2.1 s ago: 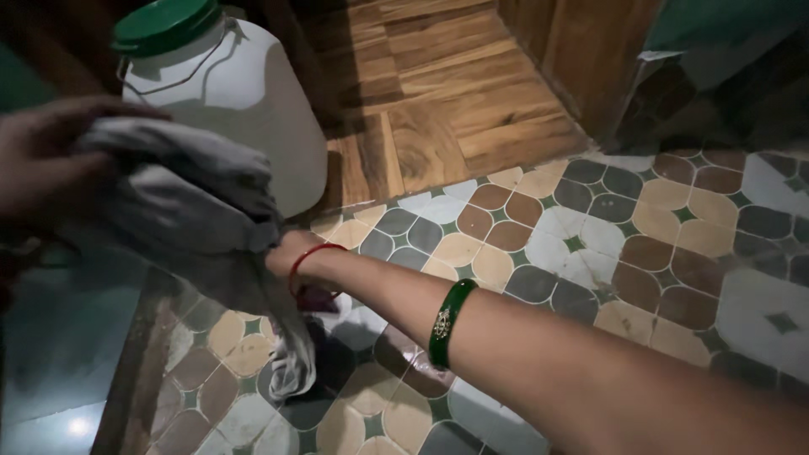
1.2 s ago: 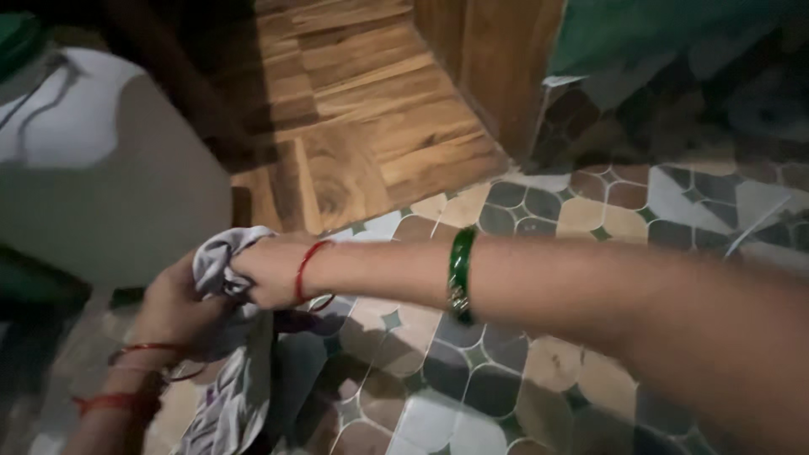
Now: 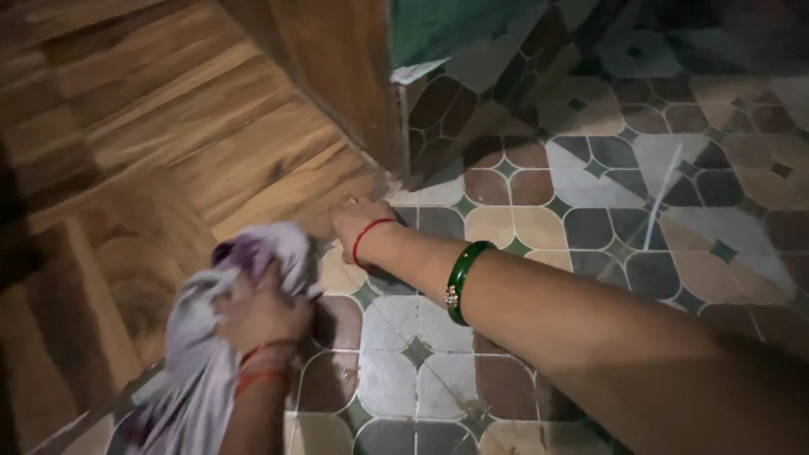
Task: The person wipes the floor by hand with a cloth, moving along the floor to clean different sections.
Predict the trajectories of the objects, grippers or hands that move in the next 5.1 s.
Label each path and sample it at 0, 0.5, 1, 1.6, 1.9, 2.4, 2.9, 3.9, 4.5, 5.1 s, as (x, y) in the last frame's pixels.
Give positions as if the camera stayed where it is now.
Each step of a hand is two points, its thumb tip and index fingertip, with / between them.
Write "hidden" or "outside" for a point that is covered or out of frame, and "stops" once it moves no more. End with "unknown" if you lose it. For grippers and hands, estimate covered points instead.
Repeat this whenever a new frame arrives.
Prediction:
white and purple cloth: (209, 329) (268, 218) (274, 206) (271, 212) (284, 229) (266, 266) (187, 388) outside outside outside
left hand: (306, 298)/(279, 262) (348, 212)/(345, 178) (342, 216)/(351, 187) (346, 197)/(348, 169) (364, 229)/(370, 190) (342, 252)/(343, 230) (241, 391)/(236, 351) outside outside outside
right hand: (352, 253)/(342, 217) (358, 258)/(359, 183) (354, 261)/(369, 205) (370, 250)/(372, 211) (370, 251)/(377, 221) (370, 264)/(367, 252) (343, 352)/(324, 303) outside outside outside

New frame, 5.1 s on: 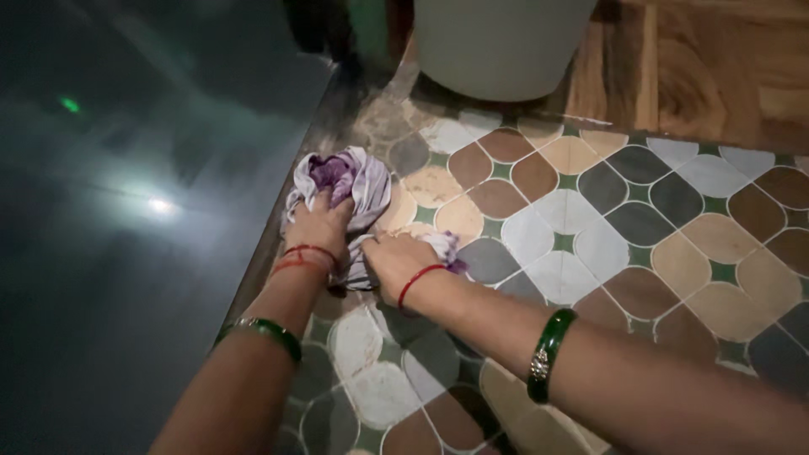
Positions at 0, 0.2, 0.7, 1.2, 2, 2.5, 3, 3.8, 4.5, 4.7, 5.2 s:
white and purple cloth: (348, 209) (332, 233) (292, 405) (238, 378) (261, 333) (144, 454) outside outside outside outside outside
left hand: (339, 251)/(351, 207) (322, 278)/(335, 234) (261, 453)/(280, 401) (212, 369)/(209, 312) (242, 312)/(241, 265) outside outside outside outside outside outside
right hand: (388, 278)/(375, 252) (367, 284)/(356, 250) (329, 323)/(317, 304) (335, 351)/(316, 315) (326, 343)/(312, 317) (239, 382)/(172, 349) outside outside outside outside outside

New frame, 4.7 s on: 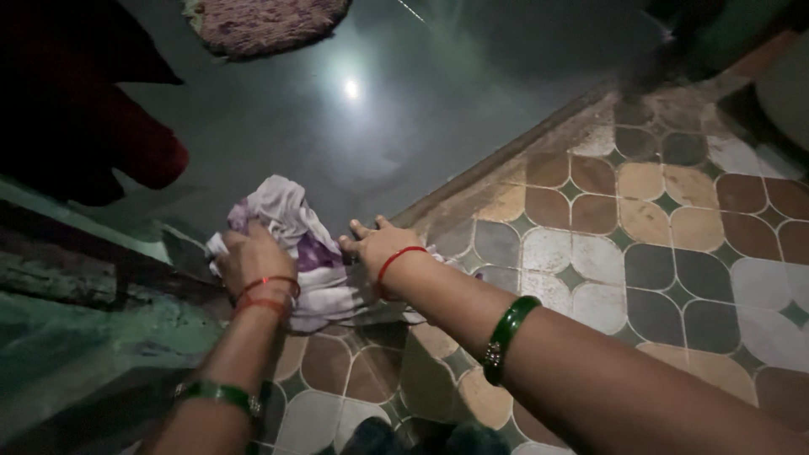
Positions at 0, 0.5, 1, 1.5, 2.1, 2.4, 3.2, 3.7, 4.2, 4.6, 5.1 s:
white and purple cloth: (303, 257) (276, 243) (290, 256) (281, 253) (281, 255) (282, 258) (426, 174) (403, 211) (458, 156) (458, 98) (516, 80)
left hand: (277, 249)/(258, 231) (246, 211)/(223, 193) (269, 254)/(252, 234) (258, 231)/(240, 218) (259, 234)/(236, 219) (275, 240)/(237, 216) (453, 170)/(462, 157) (387, 229)/(408, 193) (468, 141)/(482, 124) (517, 97)/(527, 86) (548, 110)/(564, 90)
right hand: (388, 288)/(339, 239) (389, 282)/(342, 243) (397, 299)/(341, 242) (383, 293)/(336, 244) (383, 301)/(338, 252) (385, 298)/(337, 248) (481, 215)/(479, 164) (464, 213)/(464, 153) (486, 184)/(495, 135) (536, 140)/(554, 90) (571, 108)/(585, 69)

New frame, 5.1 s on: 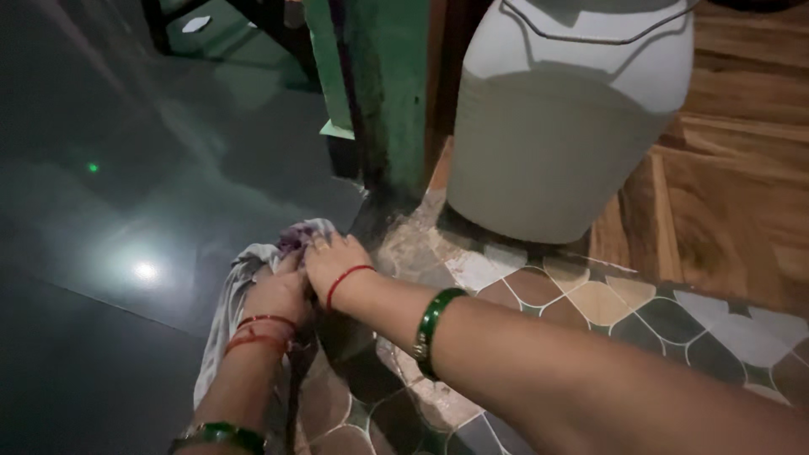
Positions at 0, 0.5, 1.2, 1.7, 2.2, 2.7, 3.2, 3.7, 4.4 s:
white and purple cloth: (250, 291) (263, 292) (295, 249) (294, 255) (301, 260) (303, 262) (305, 262) (308, 264) (300, 277)
left hand: (302, 299)/(309, 267) (313, 293)/(321, 256) (319, 211)/(312, 187) (312, 200)/(319, 178) (316, 212)/(334, 187) (321, 211)/(334, 184) (323, 207)/(334, 189) (324, 221)/(334, 190) (322, 258)/(340, 232)
right hand: (322, 289)/(312, 246) (342, 259)/(336, 236) (343, 261)/(339, 234) (340, 257)/(338, 243) (347, 262)/(344, 245) (345, 267)/(342, 246) (347, 256)/(341, 240) (347, 257)/(344, 246) (362, 293)/(348, 274)

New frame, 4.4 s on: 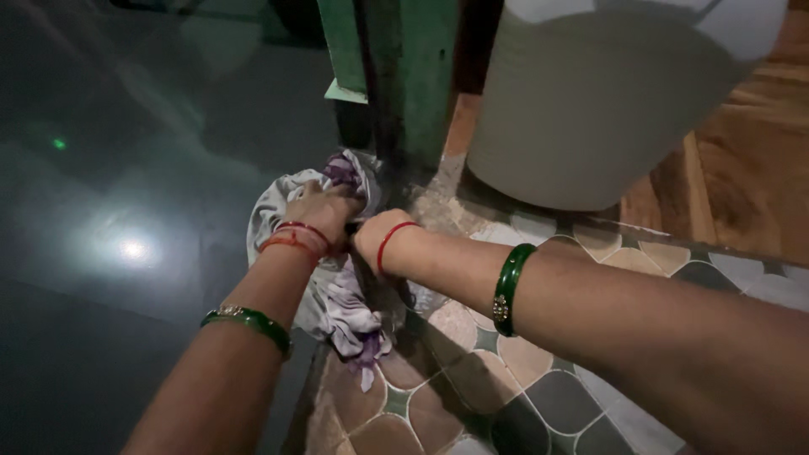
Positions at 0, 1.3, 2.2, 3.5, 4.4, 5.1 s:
white and purple cloth: (322, 259) (317, 263) (315, 236) (321, 240) (321, 240) (300, 223)
left hand: (346, 237)/(363, 207) (338, 216)/(344, 190) (320, 181)/(320, 136) (340, 187)/(346, 153) (336, 157)/(334, 139) (372, 187)/(371, 158)
right hand: (391, 274)/(374, 254) (367, 254)/(354, 228) (343, 247)/(356, 218) (371, 260)/(369, 229) (372, 254)/(363, 228) (369, 255)/(365, 238)

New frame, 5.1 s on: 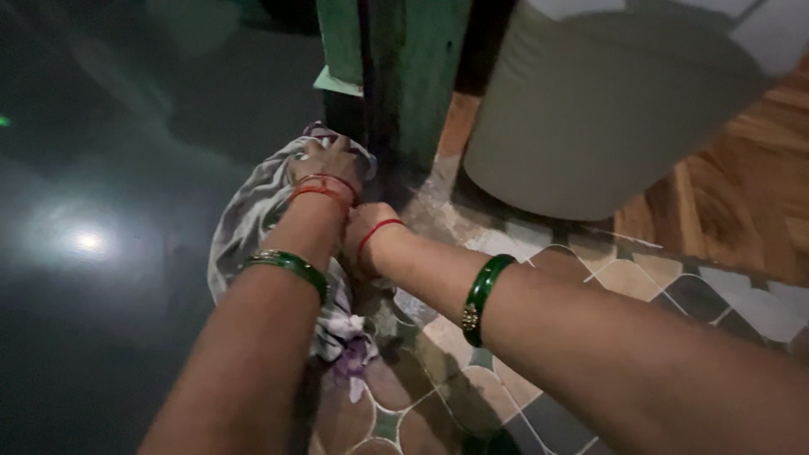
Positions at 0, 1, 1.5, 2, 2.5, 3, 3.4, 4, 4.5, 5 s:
white and purple cloth: (278, 234) (291, 305) (281, 312) (282, 262) (296, 243) (296, 223) (275, 178) (274, 172) (264, 189) (261, 192)
left hand: (358, 195)/(357, 163) (316, 312)/(340, 282) (318, 320)/(337, 264) (346, 207)/(352, 191) (336, 172)/(345, 154) (302, 151)/(304, 118) (314, 121)/(315, 90) (317, 119)/(320, 92) (315, 167)/(314, 137) (325, 181)/(338, 155)
right hand: (356, 270)/(350, 250) (384, 317)/(375, 305) (380, 304)/(365, 272) (372, 247)/(361, 222) (361, 219)/(355, 202) (329, 204)/(327, 183) (338, 216)/(327, 179) (341, 228)/(329, 203) (347, 232)/(336, 201) (348, 204)/(351, 193)

